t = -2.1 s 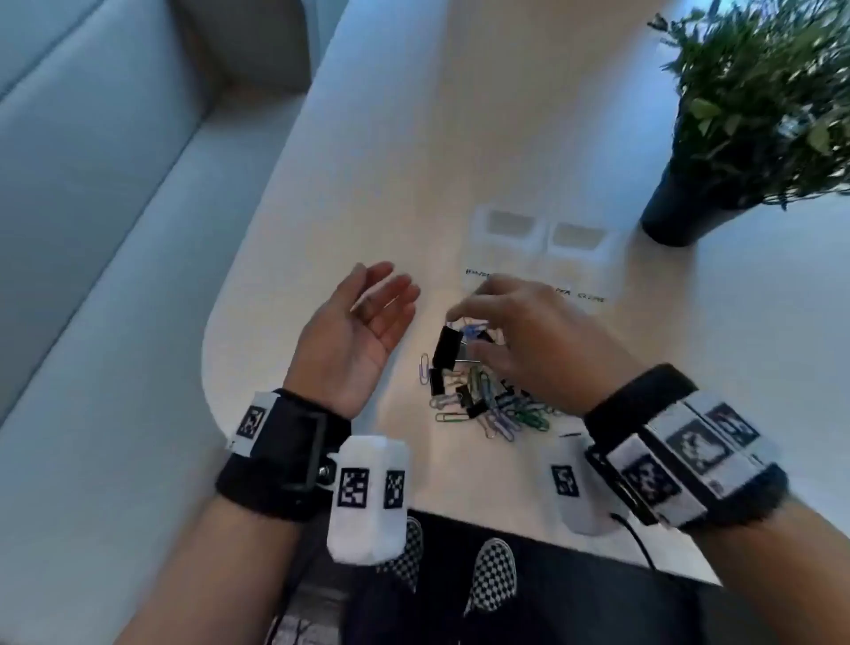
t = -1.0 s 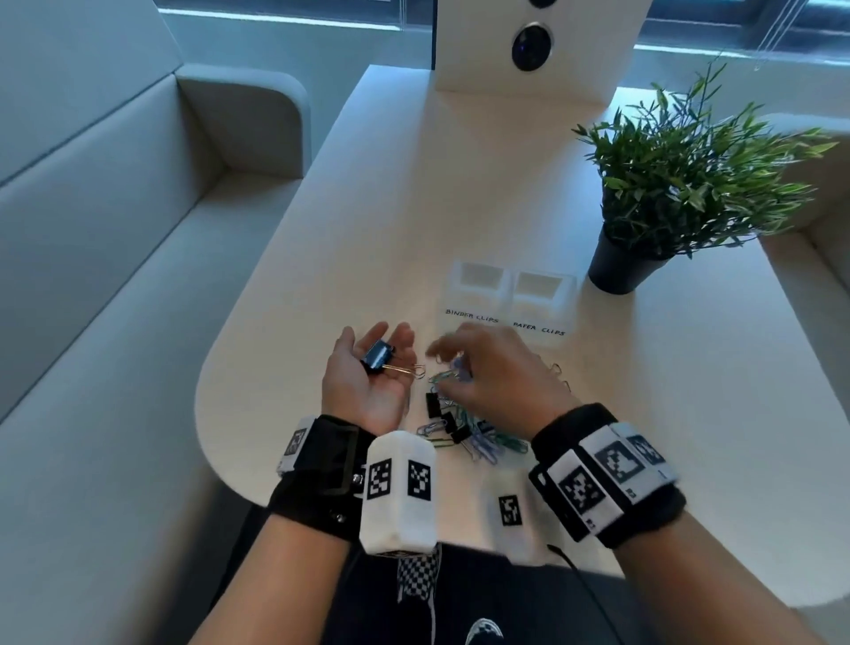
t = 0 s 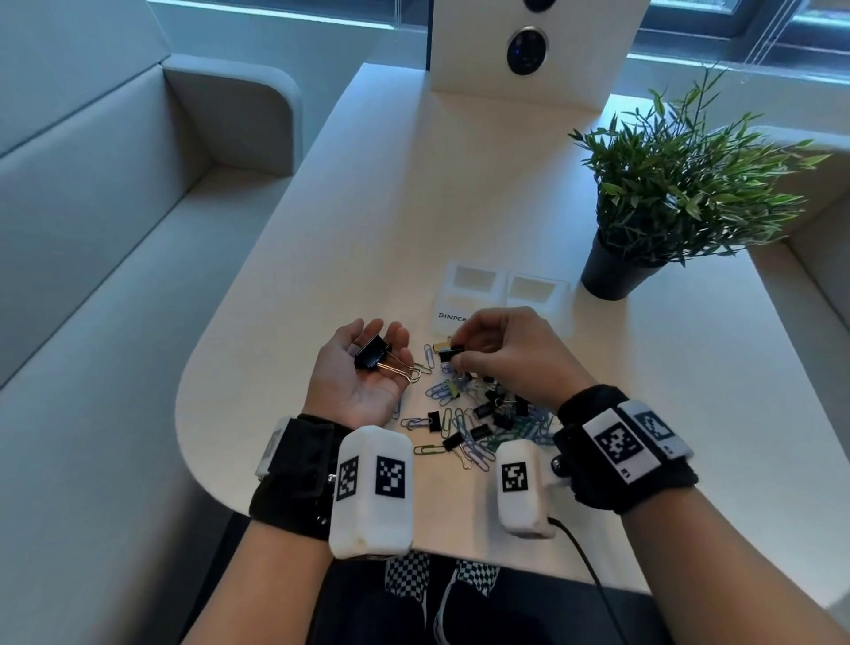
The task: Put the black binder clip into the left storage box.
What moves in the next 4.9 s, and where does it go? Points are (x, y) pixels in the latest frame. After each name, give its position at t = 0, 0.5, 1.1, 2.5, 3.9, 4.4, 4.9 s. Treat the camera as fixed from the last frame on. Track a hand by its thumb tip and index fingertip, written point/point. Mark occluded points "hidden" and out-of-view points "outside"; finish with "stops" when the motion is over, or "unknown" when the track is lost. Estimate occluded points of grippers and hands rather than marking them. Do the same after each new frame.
large black binder clip: (372, 352) (393, 359) (377, 359) (368, 369) hidden hidden hidden
small black binder clip: (449, 355) (415, 334) hidden hidden hidden hidden hidden
small black binder clip: (433, 422) (433, 422) (433, 422) (454, 398) hidden hidden hidden
yellow-gold binder clip: hidden hidden hidden (380, 355) hidden (422, 367) (421, 366)
left hand: (370, 319)/(387, 321) (390, 319)/(415, 324) (373, 337)/(388, 330) (377, 338)/(390, 336) (418, 341)/(440, 340) (404, 347)/(425, 345) (404, 346)/(424, 346)
right hand: (451, 363)/(453, 348) (422, 337)/(416, 323) (452, 393)/(442, 392) (455, 402)/(447, 400) (415, 356)/(420, 328) (473, 419)/(456, 417) (477, 386)/(471, 379)

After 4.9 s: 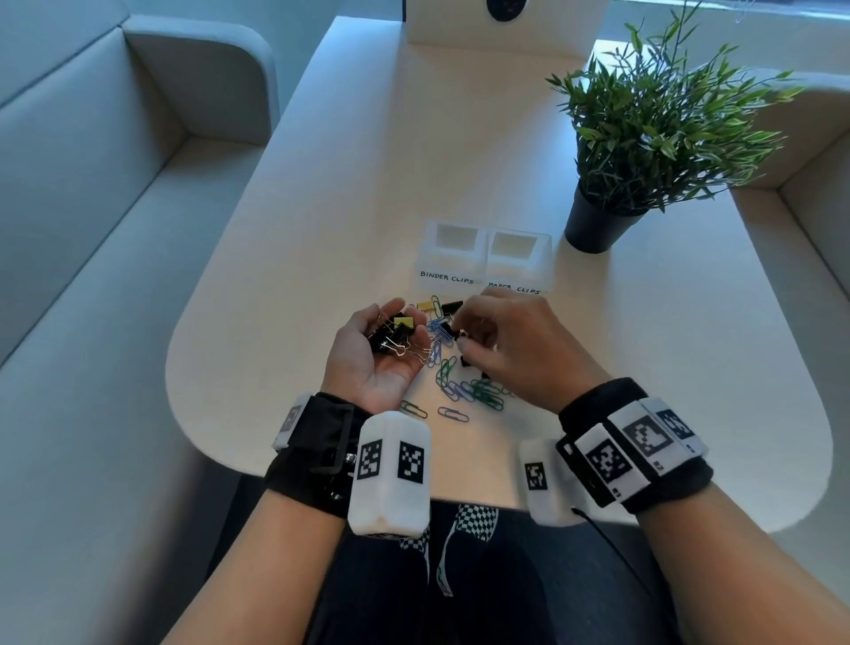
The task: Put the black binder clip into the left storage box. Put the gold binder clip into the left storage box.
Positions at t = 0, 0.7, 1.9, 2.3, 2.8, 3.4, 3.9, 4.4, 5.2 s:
yellow-gold binder clip: (404, 323) (446, 212) hidden hidden hidden hidden hidden hidden hidden
small black binder clip: hidden hidden hidden (421, 324) (397, 326) (394, 325) hidden hidden hidden
left hand: (386, 305)/(405, 303) (442, 193)/(453, 197) (414, 295)/(422, 282) (392, 293)/(427, 294) (378, 295)/(404, 294) (373, 297)/(402, 291) (383, 294)/(408, 292) (395, 302)/(424, 297) (388, 306)/(418, 302)
right hand: (458, 339)/(451, 332) (510, 288)/(503, 274) (490, 315)/(479, 316) (451, 286)/(439, 276) (469, 314)/(458, 306) (446, 335)/(433, 326) (462, 336)/(452, 320) (447, 320)/(446, 292) (461, 362)/(451, 359)

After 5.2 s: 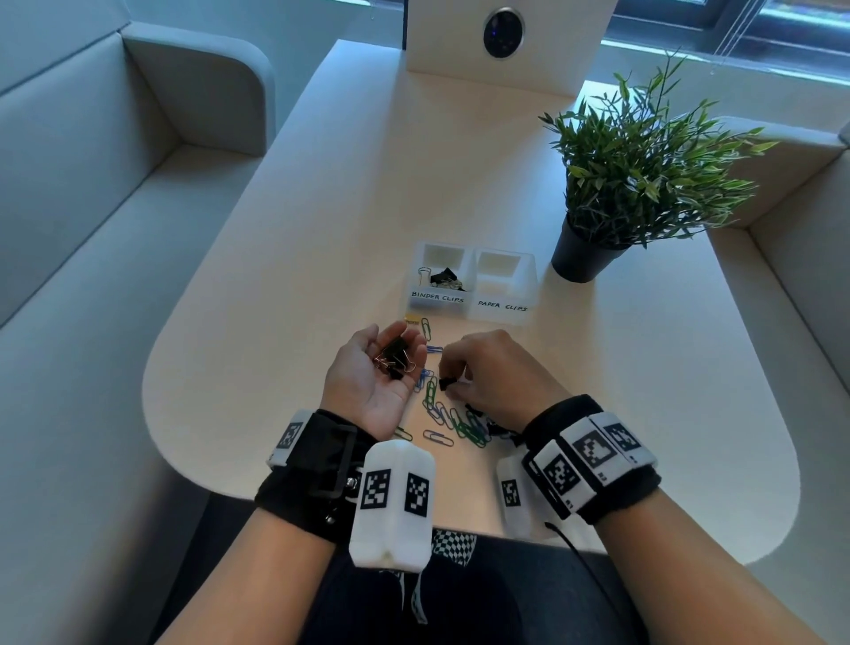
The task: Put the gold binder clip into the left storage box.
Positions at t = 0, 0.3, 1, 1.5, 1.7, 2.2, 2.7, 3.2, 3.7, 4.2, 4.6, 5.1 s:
small black binder clip: (446, 383) (441, 345) hidden hidden hidden hidden hidden hidden hidden hidden hidden hidden
small black binder clip: hidden hidden hidden (478, 349) (472, 352) (496, 370) hidden hidden hidden hidden hidden hidden
small black binder clip: hidden hidden hidden hidden hidden hidden hidden (485, 388) (482, 384) (459, 393) (459, 393) (463, 380)
left hand: (378, 327)/(409, 325) (395, 325)/(416, 327) (396, 330)/(422, 331) (416, 332)/(436, 330) (405, 331)/(428, 330) (418, 337)/(447, 336) (410, 341)/(435, 342) (421, 338)/(445, 342) (409, 338)/(432, 338) (399, 336)/(426, 338) (392, 336)/(418, 336) (393, 336)/(419, 337)
right hand: (448, 386)/(439, 383) (444, 354)/(445, 349) (469, 389)/(444, 381) (485, 342)/(473, 321) (472, 358)/(460, 349) (492, 383)/(485, 357) (495, 398)/(487, 388) (495, 375)/(492, 341) (490, 392)/(474, 362) (474, 392)/(465, 386) (475, 395)/(475, 396) (479, 387)/(477, 386)

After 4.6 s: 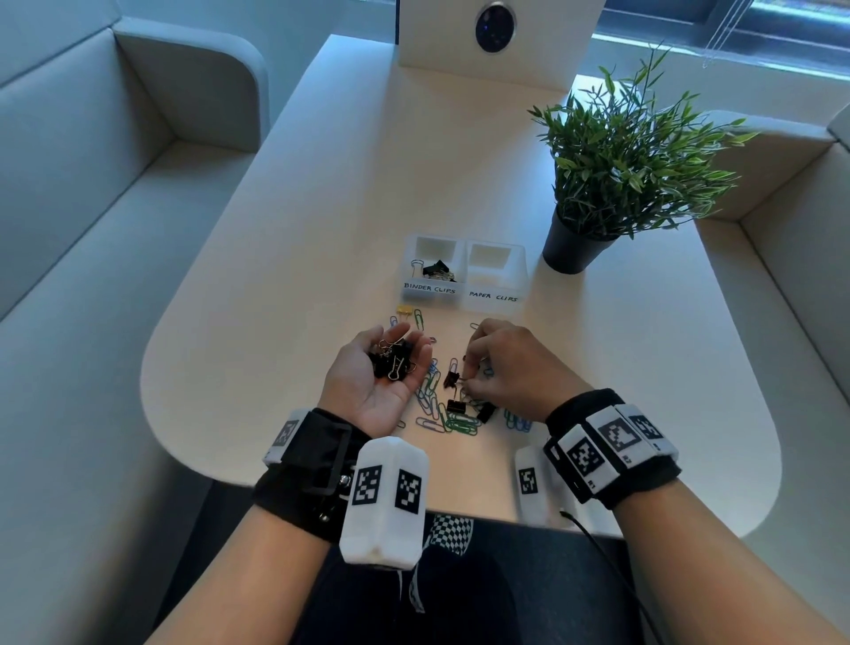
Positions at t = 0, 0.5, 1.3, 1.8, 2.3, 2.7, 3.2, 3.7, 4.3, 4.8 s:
small black binder clip: hidden hidden hidden hidden hidden hidden (500, 343) (495, 340) (454, 346) (415, 351)
left hand: (385, 325)/(411, 325) (386, 326)/(411, 327) (387, 329)/(412, 332) (398, 330)/(419, 333) (405, 283)/(421, 281) (450, 227)/(458, 230) (446, 190)/(441, 214) (418, 293)/(435, 298) (422, 319)/(436, 324) (403, 321)/(419, 327)
right hand: (467, 382)/(466, 383) (470, 374)/(468, 374) (466, 363)/(454, 364) (462, 350)/(465, 351) (450, 329)/(444, 318) (478, 338)/(472, 334) (505, 329)/(497, 328) (489, 341)/(482, 329) (481, 339)/(469, 320) (487, 369)/(476, 351)

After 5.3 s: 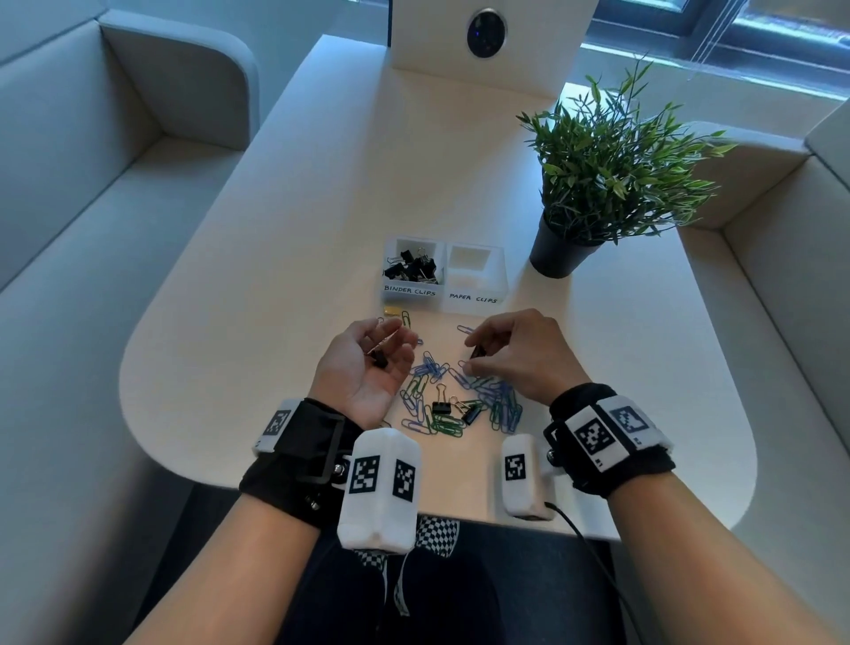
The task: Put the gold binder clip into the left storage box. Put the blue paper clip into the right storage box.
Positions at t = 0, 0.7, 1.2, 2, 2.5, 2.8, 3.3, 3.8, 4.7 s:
gold binder clip: (392, 311) hidden hidden hidden (397, 362) (410, 364) (409, 372) (416, 330) (427, 263)
small black binder clip: (379, 358) (314, 356) (319, 349) hidden hidden hidden hidden hidden hidden
small black binder clip: (477, 352) (329, 369) (333, 364) hidden hidden hidden hidden hidden hidden
small black binder clip: (441, 407) hidden hidden hidden (432, 354) hidden hidden hidden hidden
small black binder clip: (471, 414) (471, 414) (471, 414) (471, 414) (471, 414) (471, 414) (479, 397) (401, 333) hidden
left hand: (382, 319)/(402, 322) (319, 328)/(344, 326) (325, 319)/(350, 320) (379, 329)/(397, 332) (391, 330)/(405, 335) (405, 332)/(420, 334) (400, 334)/(416, 341) (394, 288)/(415, 295) (378, 372)/(387, 306)
right hand: (462, 369)/(466, 350) (395, 323)/(372, 317) (424, 324)/(408, 335) (432, 399)/(430, 385) (426, 356)/(431, 349) (442, 370)/(441, 348) (479, 407)/(462, 395) (448, 329)/(449, 322) (466, 413)/(466, 379)

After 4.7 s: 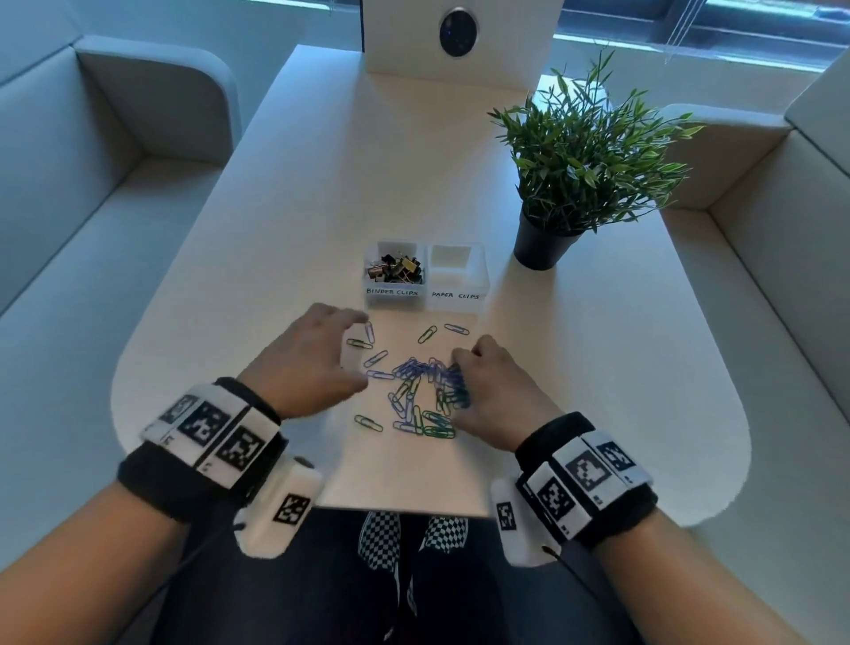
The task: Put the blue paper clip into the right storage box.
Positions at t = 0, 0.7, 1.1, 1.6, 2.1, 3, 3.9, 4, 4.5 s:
bunch of mostly blue paper clips: (422, 388) (423, 396) (420, 392) (420, 374) (409, 366) (458, 274) (444, 277) stops
bunch of blue and green paper clips: hidden hidden hidden hidden (439, 382) (439, 382) (435, 391) (429, 385) (417, 383)
left hand: (364, 376)/(370, 310) (408, 402)/(411, 346) (417, 425)/(417, 363) (425, 396)/(409, 371) (401, 361)/(403, 360) (441, 243)/(448, 238) (409, 427)/(411, 334) (420, 406)/(411, 350) (401, 405)/(409, 368)
right hand: (456, 411)/(454, 377) (464, 396)/(454, 349) (428, 403)/(433, 385) (428, 375)/(414, 366) (448, 346)/(437, 334) (497, 257)/(485, 242) (453, 435)/(452, 377) (436, 410)/(435, 383) (430, 383)/(409, 366)

